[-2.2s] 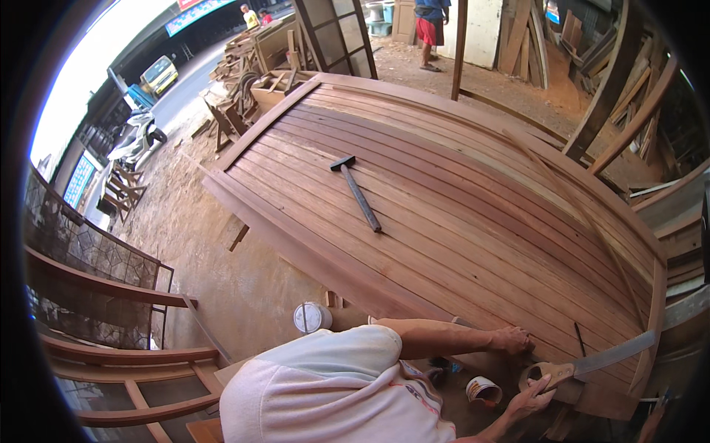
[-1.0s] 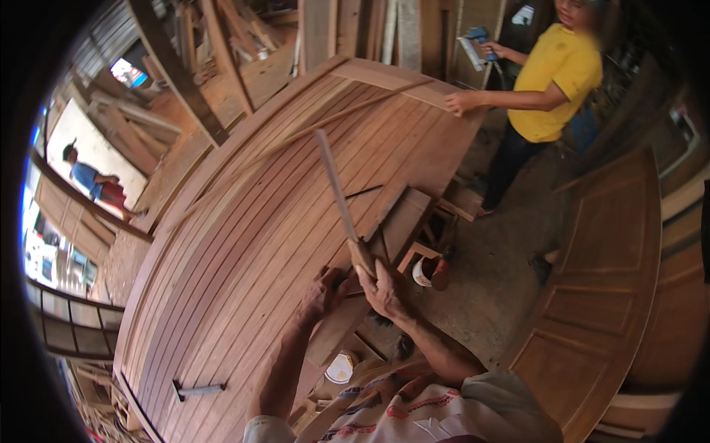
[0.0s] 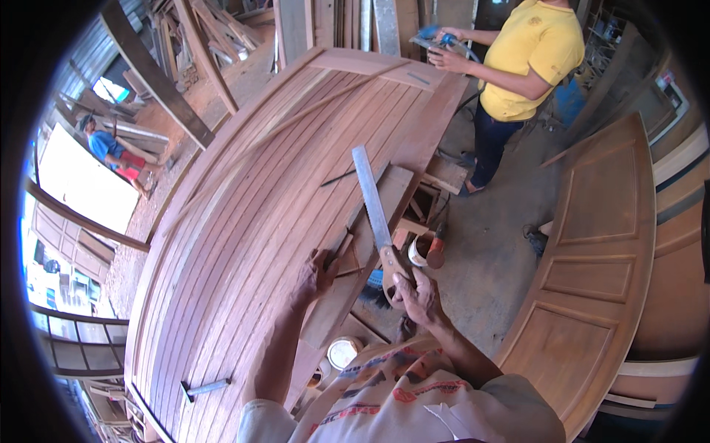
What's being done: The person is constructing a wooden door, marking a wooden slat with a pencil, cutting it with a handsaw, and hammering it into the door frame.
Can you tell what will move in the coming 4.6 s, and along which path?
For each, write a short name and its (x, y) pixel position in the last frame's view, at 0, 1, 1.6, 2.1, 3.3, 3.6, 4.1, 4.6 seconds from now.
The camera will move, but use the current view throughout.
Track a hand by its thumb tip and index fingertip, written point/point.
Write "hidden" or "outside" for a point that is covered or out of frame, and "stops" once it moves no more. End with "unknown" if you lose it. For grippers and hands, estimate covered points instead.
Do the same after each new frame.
handsaw with wooden handle: (379, 227) (376, 232) (382, 223) (391, 224) (361, 275) (359, 277) (382, 265) (393, 264)
thin wooden slat: (342, 246) (343, 250) (344, 247) (347, 249) (295, 352) (293, 350) (300, 343) (304, 319)
left hand: (337, 264)/(331, 258) (335, 266)/(329, 260) (338, 264)/(331, 258) (339, 265)/(332, 260) (344, 257)/(334, 250) (345, 257)/(335, 248) (343, 259)/(352, 232) (354, 249)/(354, 225)
right hand: (395, 276)/(398, 280) (396, 272)/(397, 277) (402, 267)/(402, 275) (409, 271)/(405, 267) (374, 321)/(380, 303) (371, 321)/(378, 301) (395, 316)/(400, 299) (405, 319)/(407, 300)

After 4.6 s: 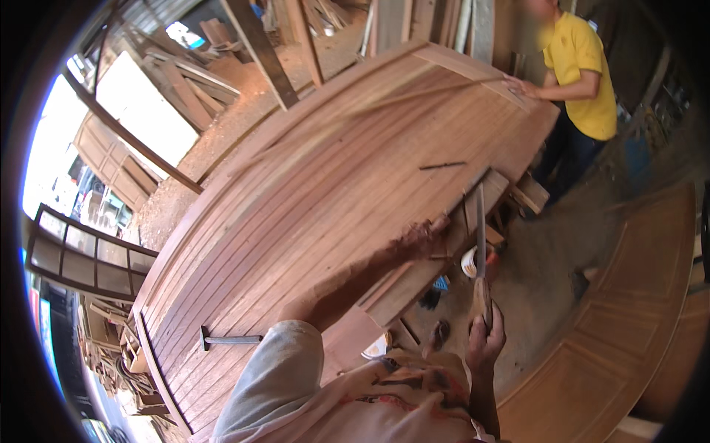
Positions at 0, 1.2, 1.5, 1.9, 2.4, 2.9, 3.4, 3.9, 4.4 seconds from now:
handsaw with wooden handle: (481, 260) (476, 266) (455, 270) (449, 274) (447, 271) (445, 267) (447, 255) stops
thin wooden slat: (366, 297) (378, 289) (377, 291) (374, 294) (371, 294) (369, 296) (370, 292) stops
right hand: (479, 316)/(484, 298) (474, 323)/(485, 303) (455, 324)/(463, 306) (447, 328)/(457, 309) (446, 321)/(458, 304) (443, 312)/(454, 293) (442, 298)/(451, 285) (451, 305)/(456, 292) (446, 299)/(453, 288)

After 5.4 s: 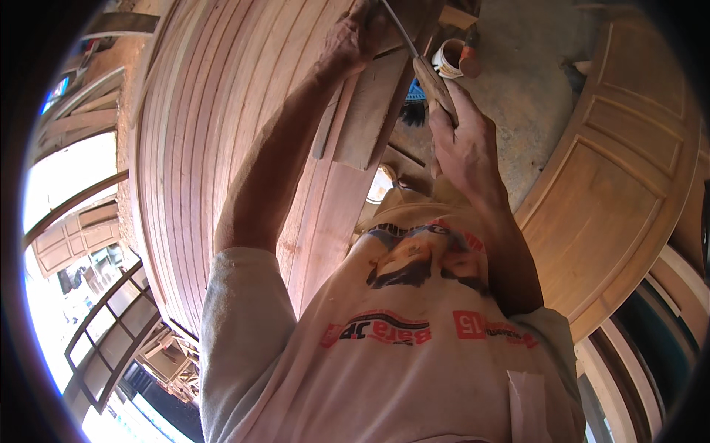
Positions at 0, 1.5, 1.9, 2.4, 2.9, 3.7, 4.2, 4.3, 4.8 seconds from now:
handsaw with wooden handle: (412, 49) (417, 47) (417, 48) (402, 22) (419, 58) (426, 65) (407, 26) (406, 34) (430, 71)
right hand: (434, 105)/(437, 89) (434, 98)/(435, 82) (439, 99)/(439, 83) (429, 81)/(433, 60) (441, 108)/(444, 88) (438, 108)/(442, 103) (424, 77)/(427, 65) (428, 88)/(429, 69) (445, 120)/(453, 100)

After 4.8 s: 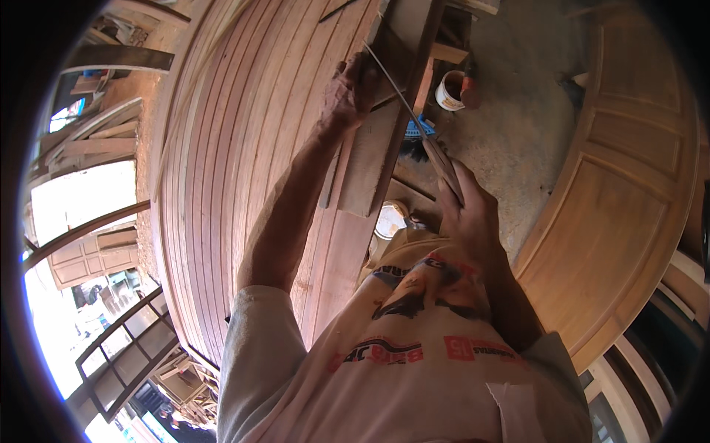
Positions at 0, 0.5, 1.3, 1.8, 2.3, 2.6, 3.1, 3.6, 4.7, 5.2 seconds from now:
handsaw with wooden handle: (416, 122) (405, 110) (392, 85) (390, 85) (422, 133) (449, 85) (254, 90) stops
wooden miter box: (383, 104) (383, 104) (383, 104) (383, 104) (383, 104) (383, 104) (383, 104) (383, 104) (359, 115) (277, 152)
thin wooden slat: (337, 182) (335, 183) (334, 181) (334, 179) (335, 181) (341, 185) (365, 231) (338, 216) (330, 303) (341, 313)
left hand: (372, 70)/(367, 56) (375, 71)/(369, 59) (370, 71)/(368, 59) (370, 70)/(368, 60) (370, 71)/(363, 59) (376, 73)/(365, 61) (375, 86)/(362, 77) (385, 85)/(363, 84) (377, 202)/(359, 214) (369, 193)/(354, 212)
right hand: (435, 167)/(442, 145) (426, 151)/(431, 136) (418, 140)/(424, 129) (421, 143)/(427, 133) (451, 184)/(457, 164) (473, 161)/(479, 131) (294, 90)/(272, 76) (335, 54)/(320, 40) (349, 70)/(339, 67) (271, 122)/(256, 116)

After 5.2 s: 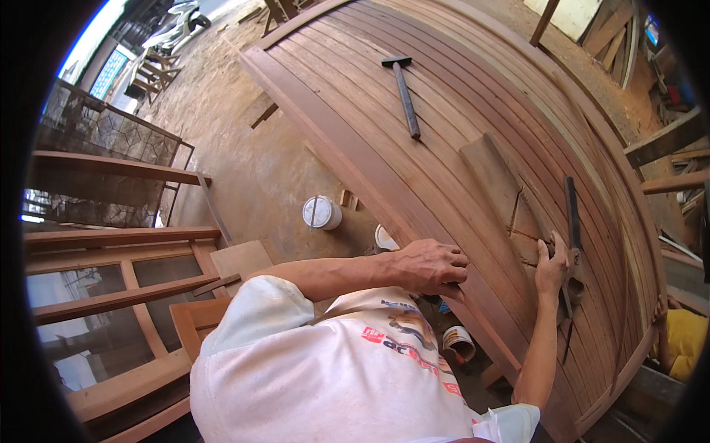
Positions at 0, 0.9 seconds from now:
thin wooden slat: (372, 210) (396, 248)
left hand: (457, 303)/(450, 282) (336, 193)/(349, 177)
right hand: (542, 243)/(553, 234) (471, 357)/(482, 351)

